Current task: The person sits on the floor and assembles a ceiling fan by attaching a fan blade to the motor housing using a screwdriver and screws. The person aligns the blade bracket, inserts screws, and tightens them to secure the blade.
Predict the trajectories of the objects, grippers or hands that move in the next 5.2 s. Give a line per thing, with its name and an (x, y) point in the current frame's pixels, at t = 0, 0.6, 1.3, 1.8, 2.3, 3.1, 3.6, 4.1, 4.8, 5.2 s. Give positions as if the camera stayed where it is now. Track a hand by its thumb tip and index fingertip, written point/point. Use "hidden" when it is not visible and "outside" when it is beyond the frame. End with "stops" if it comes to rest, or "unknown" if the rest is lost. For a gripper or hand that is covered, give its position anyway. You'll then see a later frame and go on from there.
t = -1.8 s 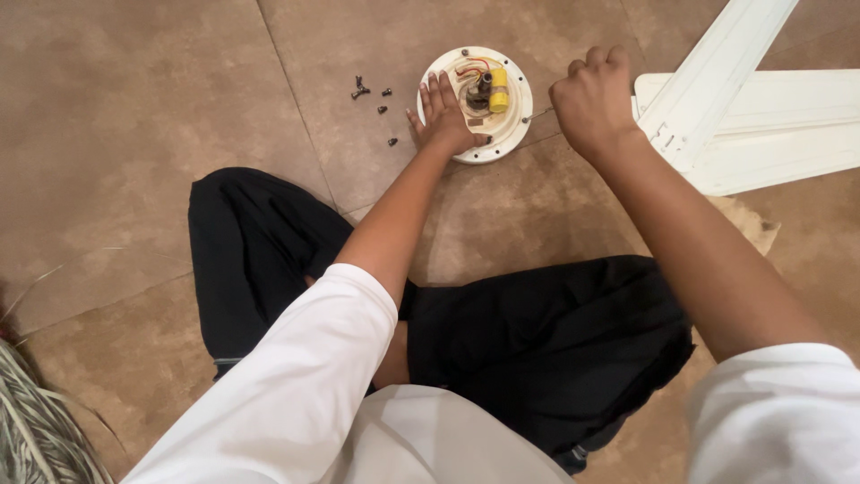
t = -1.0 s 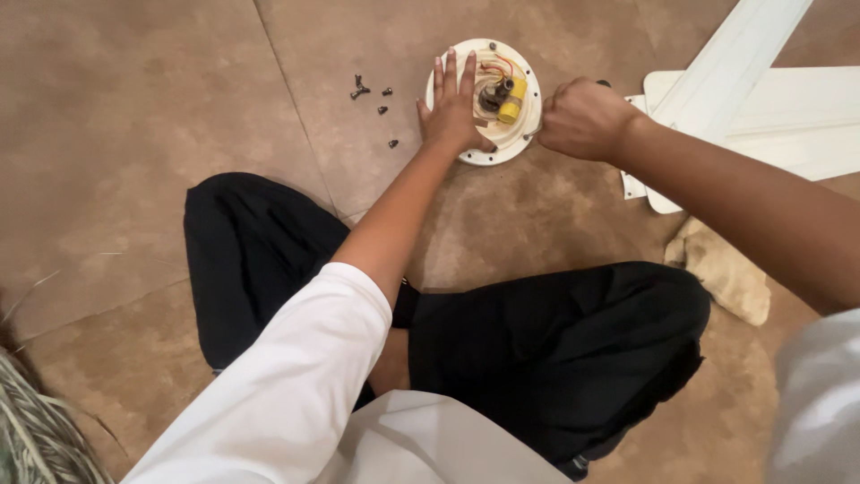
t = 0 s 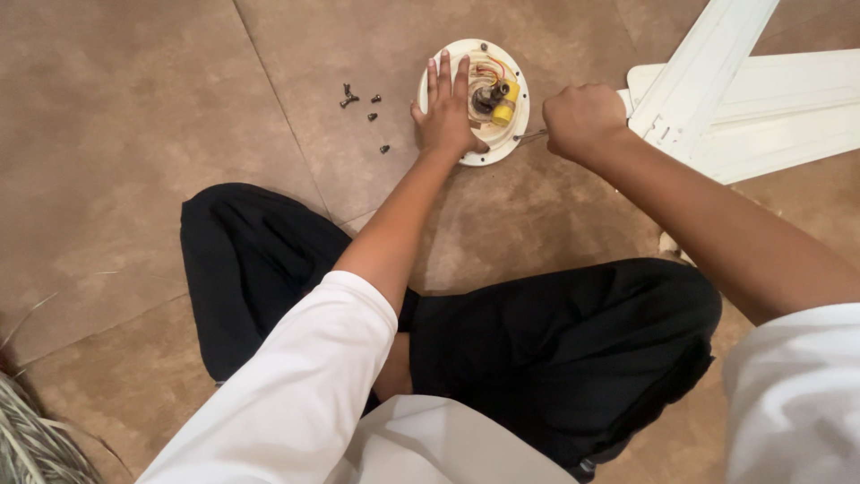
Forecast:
left hand: (485, 153)/(465, 56) (489, 149)/(454, 59) (487, 156)/(457, 65) (486, 158)/(457, 65) (488, 154)/(457, 63) (490, 158)/(473, 65) (494, 154)/(465, 65) (491, 161)/(459, 70) stops
right hand: (563, 137)/(566, 129) (575, 129)/(581, 131) (579, 127)/(581, 132) (576, 133)/(579, 140) (550, 150)/(560, 151) (551, 146)/(551, 148) (565, 150)/(575, 141) (592, 143)/(577, 133) (580, 142)/(577, 141) (577, 141)/(573, 141)

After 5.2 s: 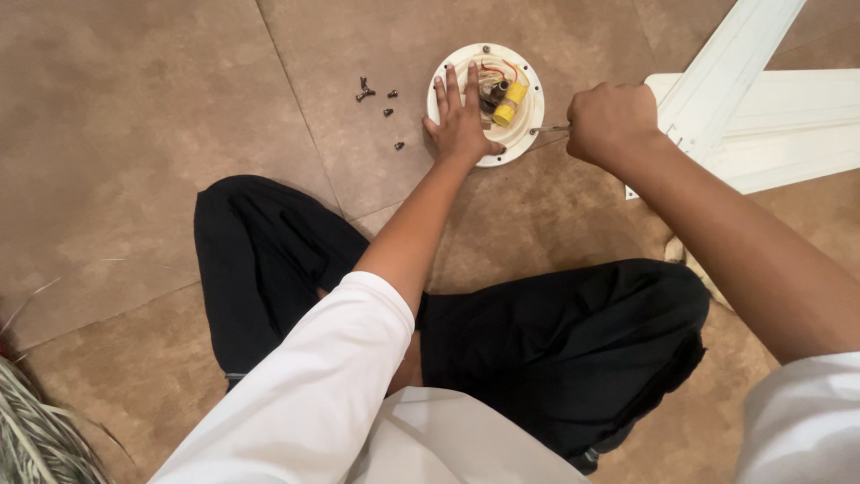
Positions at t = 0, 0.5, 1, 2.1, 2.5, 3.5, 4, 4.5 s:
green-handled screwdriver: (587, 125) (583, 130) (583, 130) (581, 134) (576, 131) (613, 128) (590, 122) (586, 115)
left hand: (503, 154)/(473, 62) (504, 155)/(474, 62) (508, 149)/(471, 62) (500, 156)/(485, 59) (499, 155)/(492, 58) (499, 152)/(465, 59) stops
right hand: (589, 137)/(585, 137) (584, 141)/(587, 144) (577, 137)/(583, 132) (580, 147)/(586, 152) (574, 142)/(576, 140) (620, 129)/(603, 125) (588, 135)/(584, 125) (586, 133)/(580, 121)

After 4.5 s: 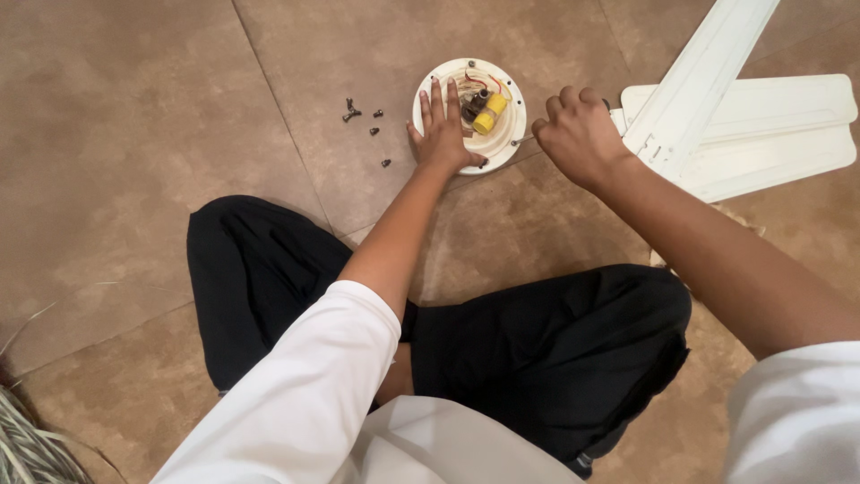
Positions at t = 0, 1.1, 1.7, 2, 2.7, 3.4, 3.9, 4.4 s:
round white fan motor housing: (469, 116) (469, 116) (468, 115) (469, 117) (468, 113) (469, 109) (471, 113) (485, 143)
green-handled screwdriver: (563, 124) (547, 117) (549, 125) (551, 129) (583, 169) (543, 214) stops
left hand: (484, 167)/(450, 81) (483, 168)/(452, 78) (476, 170)/(460, 77) (476, 173)/(462, 78) (471, 134)/(430, 77) (440, 97)/(415, 75) (434, 90)/(420, 78) (412, 83)/(427, 91)
right hand: (564, 140)/(558, 129) (551, 137)/(549, 126) (548, 149)/(557, 147) (555, 145)/(558, 150) (573, 169)/(574, 155) (470, 95)/(494, 100) (478, 96)/(491, 109) (501, 119)/(514, 132)

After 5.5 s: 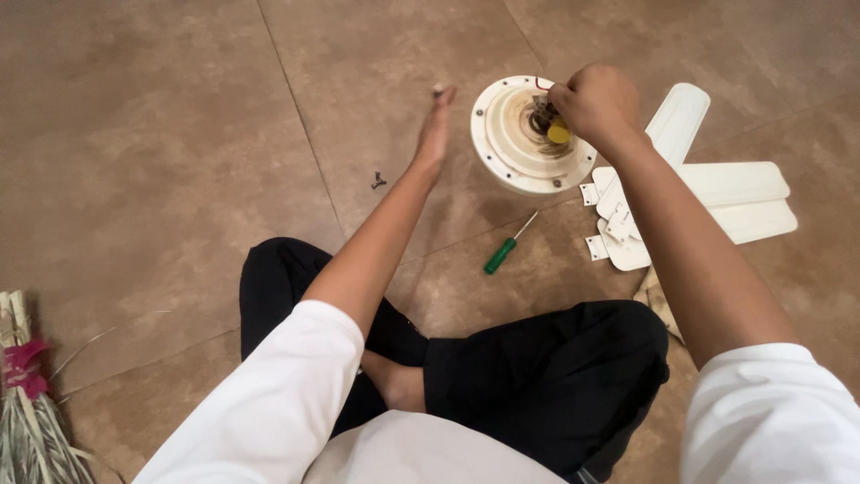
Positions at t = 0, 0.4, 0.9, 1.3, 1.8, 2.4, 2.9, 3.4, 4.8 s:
round white fan motor housing: (533, 134) (541, 141) (536, 138) (547, 131) (555, 135) (554, 133) (567, 143) (546, 145) (524, 145)
left hand: (440, 91)/(453, 84) (488, 184)/(485, 192) (486, 73)/(495, 84) (466, 148)/(477, 157) (464, 159)/(475, 165) (490, 133)/(494, 129) (496, 218)/(505, 226) (461, 94)/(481, 117) (439, 147)/(490, 159)
right hand: (558, 90)/(571, 103) (558, 90)/(575, 102) (559, 91)/(575, 103) (567, 91)/(580, 102) (574, 92)/(590, 106) (576, 95)/(593, 107) (587, 103)/(602, 117) (571, 98)/(585, 111) (544, 106)/(556, 115)

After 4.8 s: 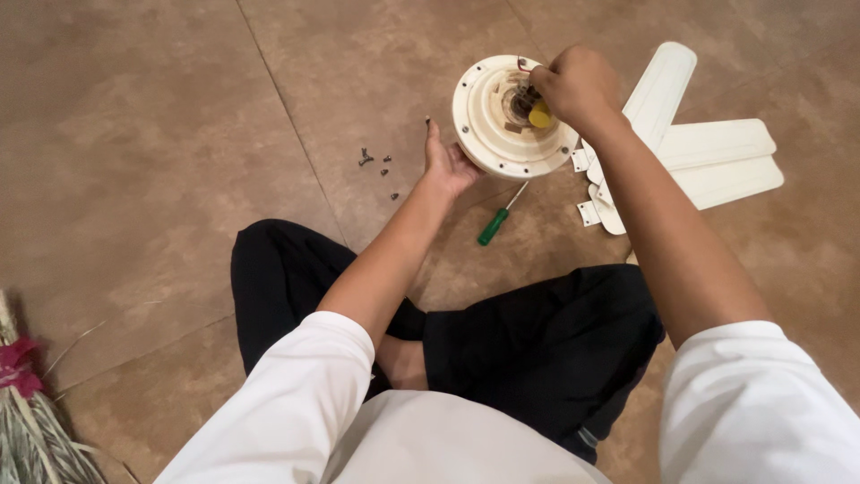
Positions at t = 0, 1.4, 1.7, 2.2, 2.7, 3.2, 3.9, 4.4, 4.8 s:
round white fan motor housing: (516, 117) (460, 169) (456, 171) (450, 174) (452, 172) (447, 170) (454, 176) stops
white fan blade: (644, 125) (644, 125) (644, 125) (644, 125) (644, 125) (644, 125) (633, 137) (616, 142) (613, 145)
left hand: (428, 121)/(481, 133) (396, 150)/(421, 165) (396, 151)/(417, 168) (392, 152)/(416, 168) (410, 150)/(404, 153) (465, 177)/(455, 141) (470, 178)/(450, 147) (459, 186)/(454, 141) (459, 184)/(449, 140)
right hand: (537, 75)/(549, 84) (469, 146)/(486, 150) (465, 149)/(482, 154) (457, 152)/(473, 155) (490, 156)/(500, 165) (552, 200)/(576, 189) (608, 211)/(615, 215) (575, 224)/(572, 230) (593, 213)/(603, 217)

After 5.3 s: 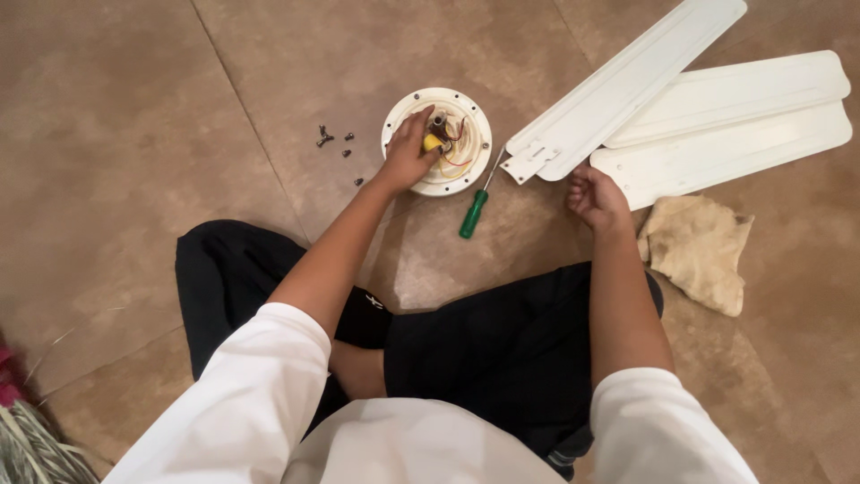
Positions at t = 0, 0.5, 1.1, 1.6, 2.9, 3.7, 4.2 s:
white fan blade: (622, 83) (606, 107) (616, 148) (640, 133) (636, 129) (622, 131) (622, 131)
left hand: (437, 152)/(431, 102) (444, 172)/(457, 152) (444, 157)/(428, 138) (435, 177)/(394, 127) (437, 186)/(402, 117) (366, 171)/(341, 143) (362, 180)/(335, 147)
right hand: (577, 170)/(573, 165) (555, 169)/(552, 164) (538, 168)/(535, 163) (553, 157)/(553, 152) (545, 152)/(542, 153) (536, 162)/(556, 160) (452, 116)/(473, 92)

